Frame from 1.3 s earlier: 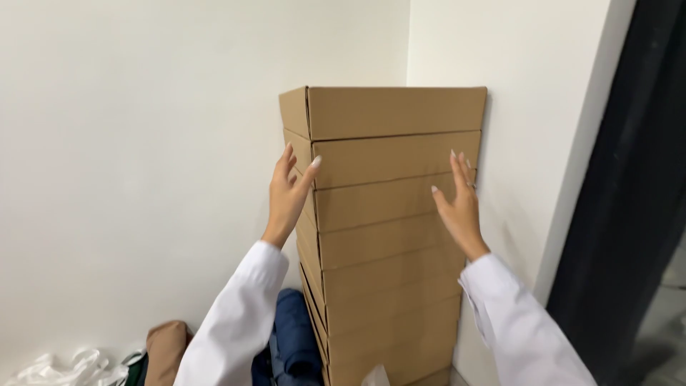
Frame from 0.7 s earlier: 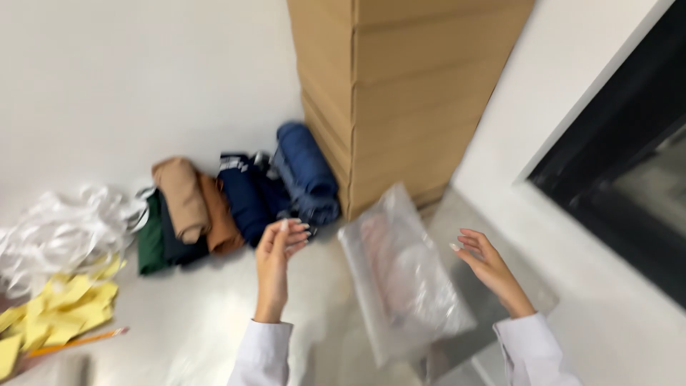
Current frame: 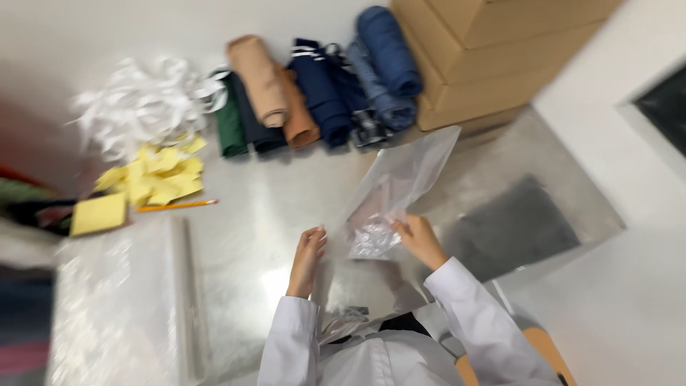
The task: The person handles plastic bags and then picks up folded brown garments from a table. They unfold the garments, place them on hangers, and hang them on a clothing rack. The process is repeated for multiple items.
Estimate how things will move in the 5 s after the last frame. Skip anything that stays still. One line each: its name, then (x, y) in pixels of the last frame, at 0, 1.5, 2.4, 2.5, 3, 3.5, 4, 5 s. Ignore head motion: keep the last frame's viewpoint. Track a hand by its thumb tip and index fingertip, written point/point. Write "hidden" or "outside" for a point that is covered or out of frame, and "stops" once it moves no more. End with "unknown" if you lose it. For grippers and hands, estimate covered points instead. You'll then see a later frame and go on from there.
clear plastic zip bag: (394, 195) (414, 225) (420, 208) (415, 205) (452, 189) (459, 189) (452, 196) (402, 216)
brown long-sleeved top: (375, 212) (313, 221) stops
left hand: (321, 226)/(323, 229) (460, 184)/(455, 176) (424, 128)/(424, 129) (413, 122)/(413, 125) (428, 130)/(409, 127) (472, 182)/(466, 193) (453, 183)/(455, 191) (298, 226)/(285, 226)
right hand: (393, 220)/(395, 229) (468, 195)/(465, 182) (461, 169)/(462, 173) (474, 184)/(475, 189) (503, 214)/(511, 218) (497, 217)/(503, 221) (480, 195)/(481, 181) (378, 209)/(361, 207)

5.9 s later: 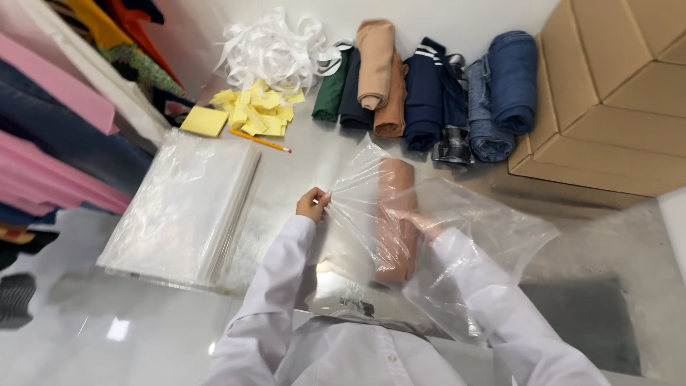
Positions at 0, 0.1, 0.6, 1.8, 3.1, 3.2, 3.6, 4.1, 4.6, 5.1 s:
clear plastic zip bag: (429, 236) (434, 232) (407, 244) (367, 225) (367, 222) (371, 223) (376, 226) (377, 227) (374, 229) (382, 233)
brown long-sleeved top: (396, 220) (408, 217) (483, 260) (426, 93) (410, 86) stops
left hand: (332, 194)/(329, 199) (335, 189)/(333, 193) (316, 184)/(315, 185) (337, 166)/(331, 166) (300, 210)/(295, 194) (300, 211)/(294, 195) (345, 256)/(338, 233) (298, 248)/(287, 227) (354, 228)/(337, 211) (357, 183)/(352, 166)
right hand: (393, 209)/(397, 209) (396, 199)/(414, 203) (487, 255)/(492, 243) (421, 77)/(447, 79) (430, 270)/(441, 249) (435, 271)/(447, 251) (440, 273)/(454, 252) (319, 245)/(310, 224) (432, 211)/(447, 197) (435, 216)/(449, 199)

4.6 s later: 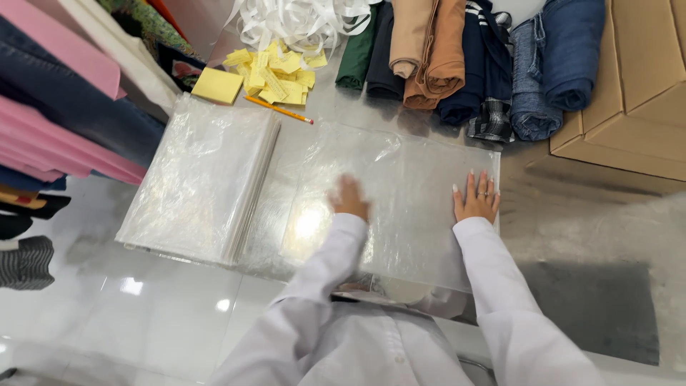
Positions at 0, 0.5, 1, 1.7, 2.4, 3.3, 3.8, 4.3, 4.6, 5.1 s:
clear plastic zip bag: (391, 204) (400, 208) (393, 206) (395, 201) (381, 191) (394, 200) (397, 197) (391, 199) (394, 209) (343, 188)
left hand: (371, 202)/(354, 184) (377, 156)/(372, 137) (346, 147)/(339, 128) (344, 146)/(332, 120) (390, 182)/(381, 159) (494, 269)/(491, 270) (502, 260)/(502, 266) (444, 256)/(446, 260) (360, 241)/(364, 243) (267, 219)/(266, 222)
right hand: (454, 188)/(470, 174) (456, 192)/(472, 176) (396, 178)/(402, 157) (459, 160)/(476, 144) (477, 257)/(481, 258) (488, 255)/(489, 264) (485, 233)/(485, 242) (501, 159)/(499, 168) (482, 159)/(478, 160) (405, 163)/(411, 155)

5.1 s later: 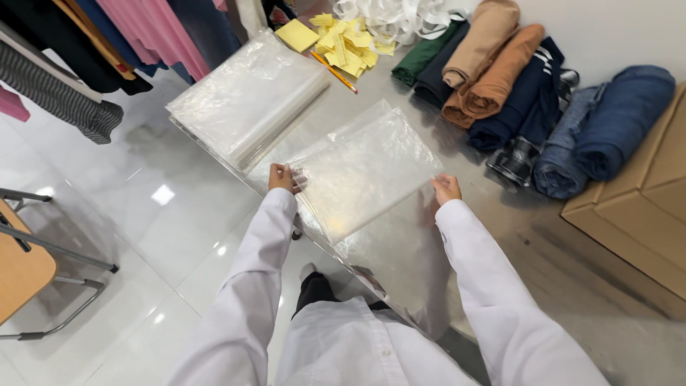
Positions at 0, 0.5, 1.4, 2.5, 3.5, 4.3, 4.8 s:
clear plastic zip bag: (364, 172) (364, 165) (375, 179) (291, 77) (274, 102) (281, 104) (283, 105)
left hand: (288, 164)/(287, 167) (292, 157)/(280, 153) (350, 159)/(338, 140) (243, 56)/(245, 57) (288, 67)/(296, 55) (295, 68)/(301, 55) (283, 86)/(288, 72)
right hand: (430, 177)/(439, 174) (421, 170)/(441, 165) (425, 188)/(447, 186) (330, 118)/(332, 118) (297, 76)/(310, 67) (309, 82)/(330, 74) unknown

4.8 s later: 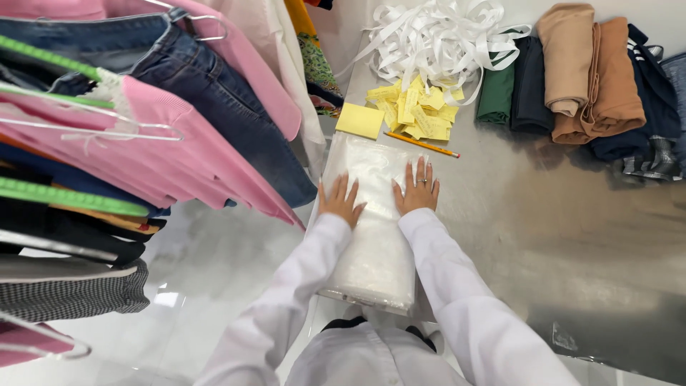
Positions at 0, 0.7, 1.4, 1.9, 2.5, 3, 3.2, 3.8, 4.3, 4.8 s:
clear plastic zip bag: (372, 220) (374, 215) (365, 222) (363, 225) (360, 212) stops
brown long-sleeved top: (611, 80) (611, 80) (611, 80) (611, 80) (611, 80) (611, 80) (611, 80) (611, 80) (616, 74) (604, 172)
left hand: (363, 200)/(355, 180) (347, 214)/(343, 193) (351, 256)/(344, 233) (354, 249)/(345, 234) (489, 261)/(481, 251) (506, 241)/(499, 236) (525, 219)/(519, 216) (553, 175)/(555, 176) (533, 181)/(536, 183) (598, 171)/(572, 189)

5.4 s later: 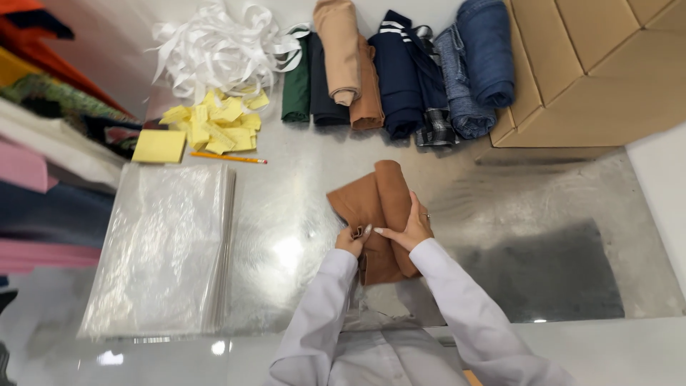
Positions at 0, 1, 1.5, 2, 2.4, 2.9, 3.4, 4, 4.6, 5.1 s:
brown long-sleeved top: (381, 222) (386, 261) (385, 258) (375, 266) (371, 299) outside outside outside outside outside
left hand: (374, 226)/(367, 229) (273, 290)/(249, 276) (347, 279)/(325, 258) (333, 286)/(321, 281) (370, 310)/(364, 298) (318, 356)/(302, 353) outside outside outside outside
right hand: (374, 233)/(411, 192) (471, 241)/(462, 229) (475, 235)/(502, 211) (466, 220)/(478, 214) (408, 260)/(405, 250) (314, 348)/(311, 339) outside outside outside outside

